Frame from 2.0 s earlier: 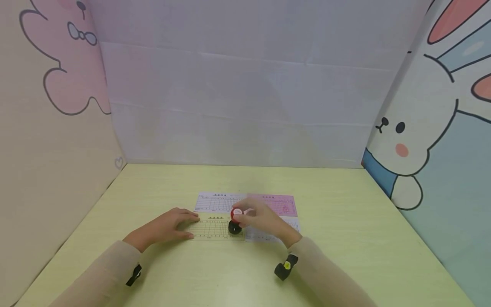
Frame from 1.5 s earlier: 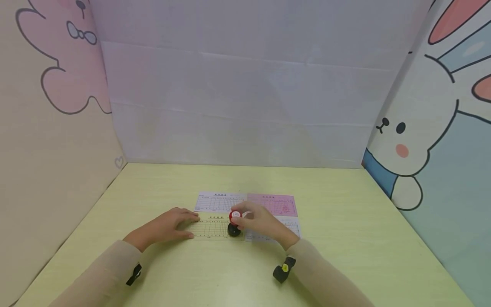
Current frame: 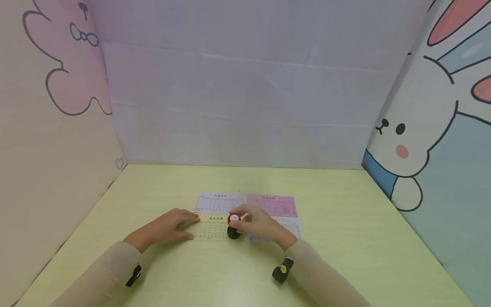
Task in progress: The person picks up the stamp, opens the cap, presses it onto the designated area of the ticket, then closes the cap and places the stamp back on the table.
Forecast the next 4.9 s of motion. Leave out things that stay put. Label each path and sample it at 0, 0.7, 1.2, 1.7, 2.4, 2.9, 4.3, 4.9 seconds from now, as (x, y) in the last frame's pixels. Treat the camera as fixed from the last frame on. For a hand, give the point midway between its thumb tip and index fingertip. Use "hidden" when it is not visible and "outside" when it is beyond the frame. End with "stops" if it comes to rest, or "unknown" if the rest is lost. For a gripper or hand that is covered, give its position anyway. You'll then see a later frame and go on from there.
red-handled stamp with black base: (234, 226) (233, 226) (233, 226) (233, 226) (233, 226) (233, 226) (239, 218) (247, 213)
right hand: (229, 220) (228, 221) (228, 222) (228, 222) (228, 222) (228, 222) (235, 212) (243, 207)

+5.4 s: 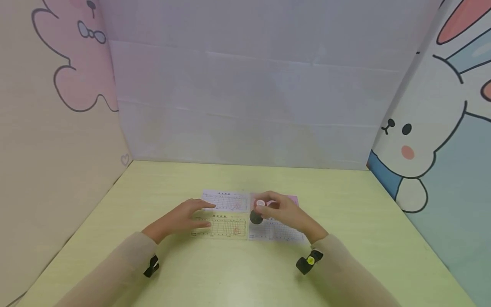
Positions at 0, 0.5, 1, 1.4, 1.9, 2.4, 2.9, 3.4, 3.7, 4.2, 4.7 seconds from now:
red-handled stamp with black base: (258, 211) (271, 213) (283, 215) (291, 216) (296, 220) (295, 223) (295, 226) stops
left hand: (212, 216) (237, 219) (253, 223) (255, 226) stops
right hand: (254, 206) (267, 206) (279, 207) (287, 210) (293, 213) (292, 217) (292, 218) (293, 219) stops

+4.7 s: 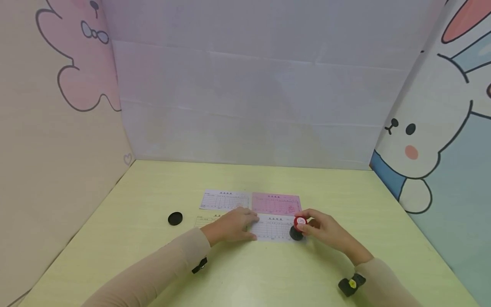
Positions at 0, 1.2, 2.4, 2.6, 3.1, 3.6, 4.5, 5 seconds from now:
red-handled stamp with black base: (298, 228) (298, 228) (301, 225) (301, 223) (301, 221) (298, 217) (292, 214) (289, 214)
left hand: (257, 228) (256, 229) (257, 229) (257, 229) (257, 228) (253, 221) (211, 205) (186, 215)
right hand: (296, 223) (296, 223) (298, 216) (299, 216) (300, 214) (301, 211) (297, 212) (295, 212)

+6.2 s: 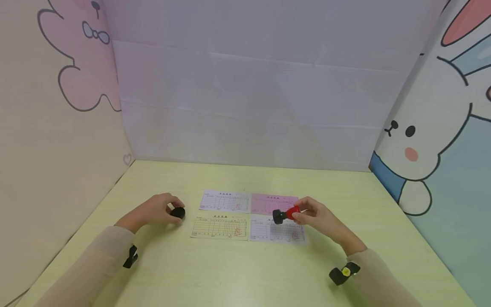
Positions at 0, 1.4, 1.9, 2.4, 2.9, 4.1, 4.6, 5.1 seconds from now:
red-handled stamp with black base: (286, 215) (277, 209) (274, 205) (271, 204) (271, 205) (271, 204) (277, 201) (295, 205)
round black stamp cap: (178, 212) (218, 203) (233, 203) (252, 204) (256, 205) (257, 204) (264, 205) (289, 216)
left hand: (182, 216) (220, 204) (236, 203) (253, 207) (256, 206) (259, 206) (256, 206) (245, 204)
right hand: (292, 212) (283, 210) (280, 205) (277, 204) (276, 204) (276, 203) (283, 197) (294, 197)

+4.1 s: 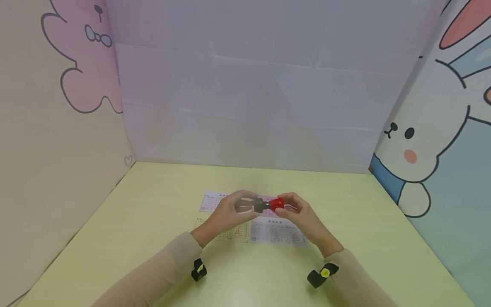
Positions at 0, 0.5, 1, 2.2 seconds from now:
red-handled stamp with black base: (270, 205) (276, 202) (294, 206) hidden
round black stamp cap: (256, 205) (263, 206) (288, 217) hidden
left hand: (257, 207) (255, 206) (244, 205) unknown
right hand: (275, 204) (282, 199) (293, 198) unknown

